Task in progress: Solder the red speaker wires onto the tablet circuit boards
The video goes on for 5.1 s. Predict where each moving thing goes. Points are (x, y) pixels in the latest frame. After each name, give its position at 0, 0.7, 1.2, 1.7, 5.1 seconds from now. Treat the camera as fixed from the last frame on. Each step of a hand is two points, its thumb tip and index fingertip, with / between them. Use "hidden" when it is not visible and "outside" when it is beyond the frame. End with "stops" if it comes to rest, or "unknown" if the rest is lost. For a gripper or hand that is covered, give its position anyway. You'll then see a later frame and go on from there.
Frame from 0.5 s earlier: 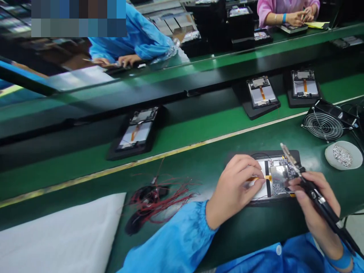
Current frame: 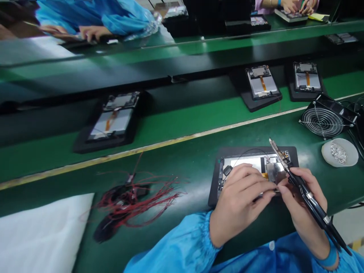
black soldering iron: (307, 196) (315, 213) (312, 211) (320, 212) (331, 174)
open tablet on black foam pad: (262, 82) (262, 82) (262, 82) (262, 82) (256, 181)
left hand: (270, 187)/(274, 187) (261, 183)/(262, 191) (261, 182)/(262, 192) (259, 181)/(262, 191) (241, 155)/(246, 136)
right hand: (282, 183)/(288, 172) (321, 229)/(317, 213) (317, 226)/(314, 213) (329, 229)/(325, 214) (344, 196)/(341, 184)

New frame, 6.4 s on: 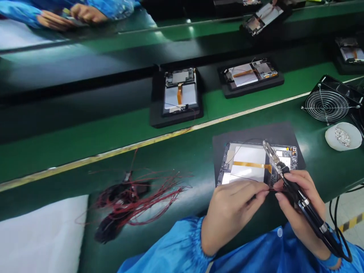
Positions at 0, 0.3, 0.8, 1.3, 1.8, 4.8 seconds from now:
black soldering iron: (301, 201) (303, 200) (304, 201) (324, 213) (318, 212) (319, 157)
small black speaker with red wires: hidden (255, 200) (257, 196) (258, 191) (257, 191) hidden
left hand: (264, 188)/(268, 192) (267, 188)/(272, 188) (269, 185)/(271, 193) (264, 178)/(267, 186) (264, 179)/(267, 186) (105, 172)/(122, 171)
right hand: (280, 192)/(282, 179) (281, 190)/(284, 179) (289, 198)/(290, 184) (342, 233)/(328, 216) (325, 224)/(320, 213) (331, 172)/(332, 163)

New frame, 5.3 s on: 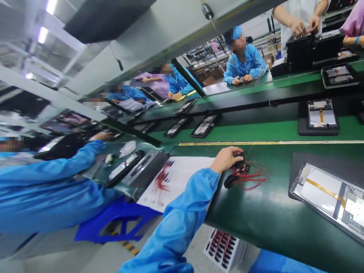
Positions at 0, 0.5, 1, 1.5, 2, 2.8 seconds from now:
small black speaker with red wires: (239, 157) (252, 159) (271, 163) (305, 169) (305, 169) (298, 166)
left hand: (244, 154)/(241, 152) (269, 129)/(268, 127) (306, 179)/(321, 184) (336, 204)/(337, 209) (342, 207)/(347, 210) (334, 202)/(335, 210)

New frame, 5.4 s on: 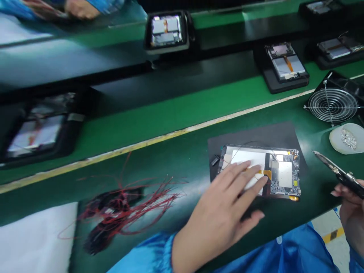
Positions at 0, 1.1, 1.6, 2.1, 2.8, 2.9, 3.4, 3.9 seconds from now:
black soldering iron: (344, 177) hidden (351, 167) (329, 180) (325, 208) (323, 207) (321, 206) (337, 208)
open tablet on black foam pad: (259, 171) (247, 78) stops
open tablet on black foam pad: (286, 62) (292, 54) (266, 175) (267, 168) stops
small black speaker with red wires: hidden hidden hidden (207, 204) (268, 201) (268, 203) (271, 200) (268, 193)
left hand: (256, 195)/(263, 180) (277, 47)/(270, 51) (261, 151)/(265, 126) (212, 208)/(217, 201) (279, 189)/(282, 192) (280, 190)/(283, 194) (285, 192)/(287, 201) (274, 180)/(278, 188)

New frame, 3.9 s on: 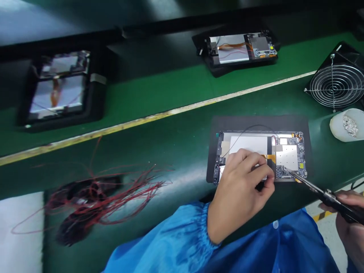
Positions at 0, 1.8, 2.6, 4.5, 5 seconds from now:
black soldering iron: (334, 202) hidden (334, 213) hidden hidden
left hand: (268, 172)/(272, 180) (269, 174)/(273, 186) (266, 176)/(269, 186) (34, 190)/(34, 190) (55, 196)/(50, 200)

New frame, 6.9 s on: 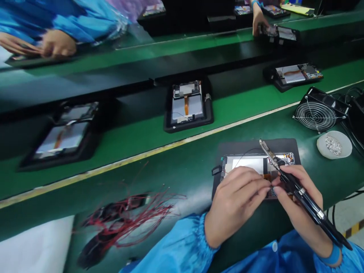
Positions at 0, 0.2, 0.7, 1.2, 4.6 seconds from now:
black soldering iron: (301, 194) (300, 193) (322, 195) (322, 211) hidden
open tablet on black foam pad: (258, 173) (258, 173) (258, 173) (258, 173) (274, 83)
left hand: (266, 185)/(271, 188) (267, 184)/(271, 187) (264, 183)/(266, 191) (263, 183)/(265, 192) (255, 71)/(248, 71)
right hand: (278, 184)/(279, 171) (278, 182)/(278, 171) (326, 214)/(319, 197) (331, 227)/(326, 213) unknown

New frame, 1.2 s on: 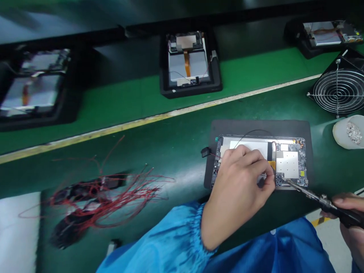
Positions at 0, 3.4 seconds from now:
open tablet on black foam pad: (260, 162) (288, 50)
left hand: (266, 170)/(268, 182) (265, 25)/(255, 25)

